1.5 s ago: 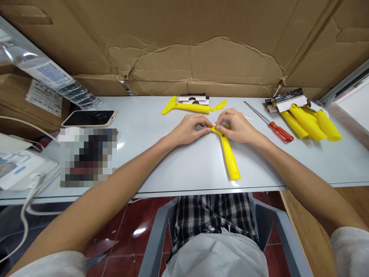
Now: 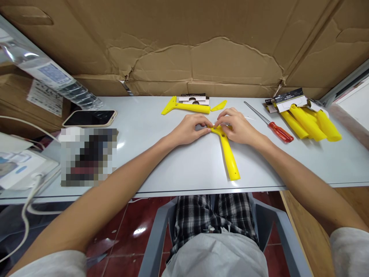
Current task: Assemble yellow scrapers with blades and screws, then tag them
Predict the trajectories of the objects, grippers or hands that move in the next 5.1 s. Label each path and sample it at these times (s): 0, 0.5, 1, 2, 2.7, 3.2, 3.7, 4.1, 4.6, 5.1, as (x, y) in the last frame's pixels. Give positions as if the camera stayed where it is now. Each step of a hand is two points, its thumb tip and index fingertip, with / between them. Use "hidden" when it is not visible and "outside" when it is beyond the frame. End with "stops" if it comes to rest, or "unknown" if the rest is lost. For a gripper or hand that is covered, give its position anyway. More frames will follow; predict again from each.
yellow scraper: (228, 150) (227, 149) (227, 149) (225, 149) (215, 146) (221, 141) (219, 141) (211, 142) (210, 144) (217, 139)
left hand: (211, 130)/(213, 129) (211, 131)/(212, 129) (204, 125)/(209, 121) (217, 132)/(211, 125) (219, 144)/(217, 131) (226, 142)/(226, 130) (223, 142)/(223, 134) (219, 143)/(226, 131) (221, 141)/(225, 134) (231, 138)/(224, 132)
right hand: (224, 126)/(214, 128) (236, 115)/(229, 116) (250, 118)/(243, 118) (248, 124)/(239, 126) (247, 126)/(237, 126) (247, 126)/(237, 127) (247, 126)/(237, 125) (240, 126)/(235, 126) (238, 122)/(234, 123) (241, 122)/(234, 122)

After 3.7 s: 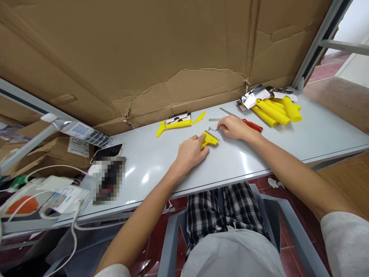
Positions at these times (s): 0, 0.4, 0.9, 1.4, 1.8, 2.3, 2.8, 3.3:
yellow scraper: (202, 146) (195, 149) (191, 150) (192, 145) (192, 146) (192, 146) (192, 146) (187, 144)
left hand: (204, 146)/(205, 140) (201, 148)/(206, 136) (199, 146)/(204, 139) (201, 142)/(198, 139) (203, 142)/(200, 138) (202, 142)/(199, 139) (203, 142)/(199, 140) (195, 138)/(192, 134)
right hand: (224, 127)/(217, 129) (218, 129)/(216, 130) (212, 126)/(211, 128) (204, 127)/(207, 128) (204, 129)/(206, 129) (205, 130)/(207, 129) (205, 130)/(206, 126) (233, 118)/(239, 110)

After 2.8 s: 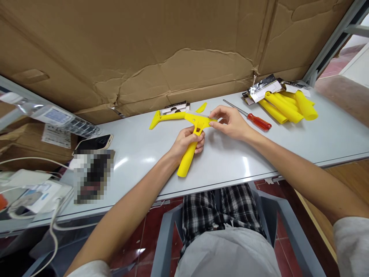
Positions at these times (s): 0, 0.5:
left hand: (205, 139)/(201, 136) (196, 133)/(192, 128)
right hand: (207, 124)/(209, 119) (239, 112)/(246, 104)

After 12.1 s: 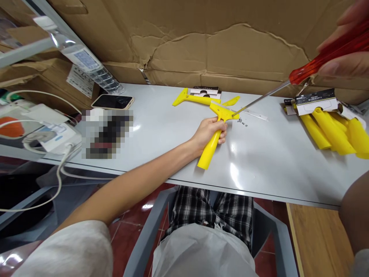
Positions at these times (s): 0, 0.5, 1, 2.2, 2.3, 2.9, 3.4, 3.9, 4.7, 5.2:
yellow scraper: (214, 136) (214, 136) (211, 131) (222, 143) (224, 143) stops
red-handled screwdriver: hidden hidden (295, 104) (269, 118) (268, 118) (261, 127) stops
left hand: (228, 129)/(222, 124) (228, 129)/(223, 125) (225, 123)/(219, 118) (225, 131)/(224, 132) (226, 131)/(226, 133) (225, 130)/(226, 132) (216, 146)/(216, 135) (204, 148)/(205, 135) stops

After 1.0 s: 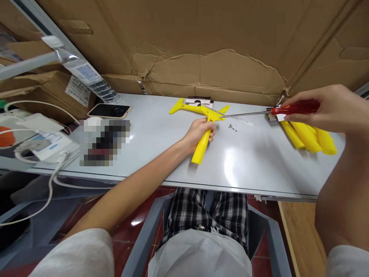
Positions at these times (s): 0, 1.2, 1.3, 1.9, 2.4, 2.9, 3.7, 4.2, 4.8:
yellow scraper: (205, 135) (216, 147) stops
red-handled screwdriver: (273, 112) (255, 123) (254, 123) (249, 131) stops
left hand: (217, 129)/(212, 124) (218, 135)/(217, 137) (219, 135)/(218, 137) (218, 135)/(219, 137) (210, 149)/(210, 139) (199, 151)/(200, 139) stops
right hand: (288, 119)/(285, 108) (256, 130)/(262, 129) (256, 130)/(262, 129) (234, 127)/(236, 117) (233, 141)/(235, 129) (232, 152)/(237, 138) (235, 152)/(241, 139) stops

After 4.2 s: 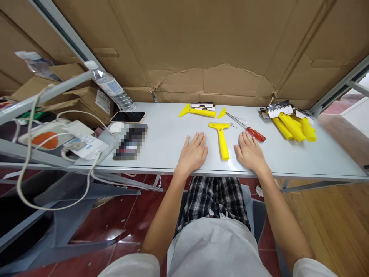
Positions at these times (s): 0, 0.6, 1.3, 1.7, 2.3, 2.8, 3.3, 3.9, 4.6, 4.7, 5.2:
thin metal blade: (240, 120) (240, 120) (240, 120) (240, 120) (230, 118) (226, 122) (222, 122) stops
left hand: (205, 147)/(207, 137) (205, 147)/(206, 136) (206, 147)/(205, 136) (206, 132)/(206, 131) (216, 130)/(220, 122) (214, 129)/(218, 122) (215, 129)/(218, 123) (216, 131)/(220, 125) stops
right hand: (236, 146)/(240, 135) (235, 145)/(239, 135) (236, 145)/(240, 135) (239, 139)/(241, 141) (239, 129)/(238, 129) (238, 128)/(237, 130) (233, 125)/(232, 127) (227, 128)/(226, 130) (232, 126)/(226, 128) stops

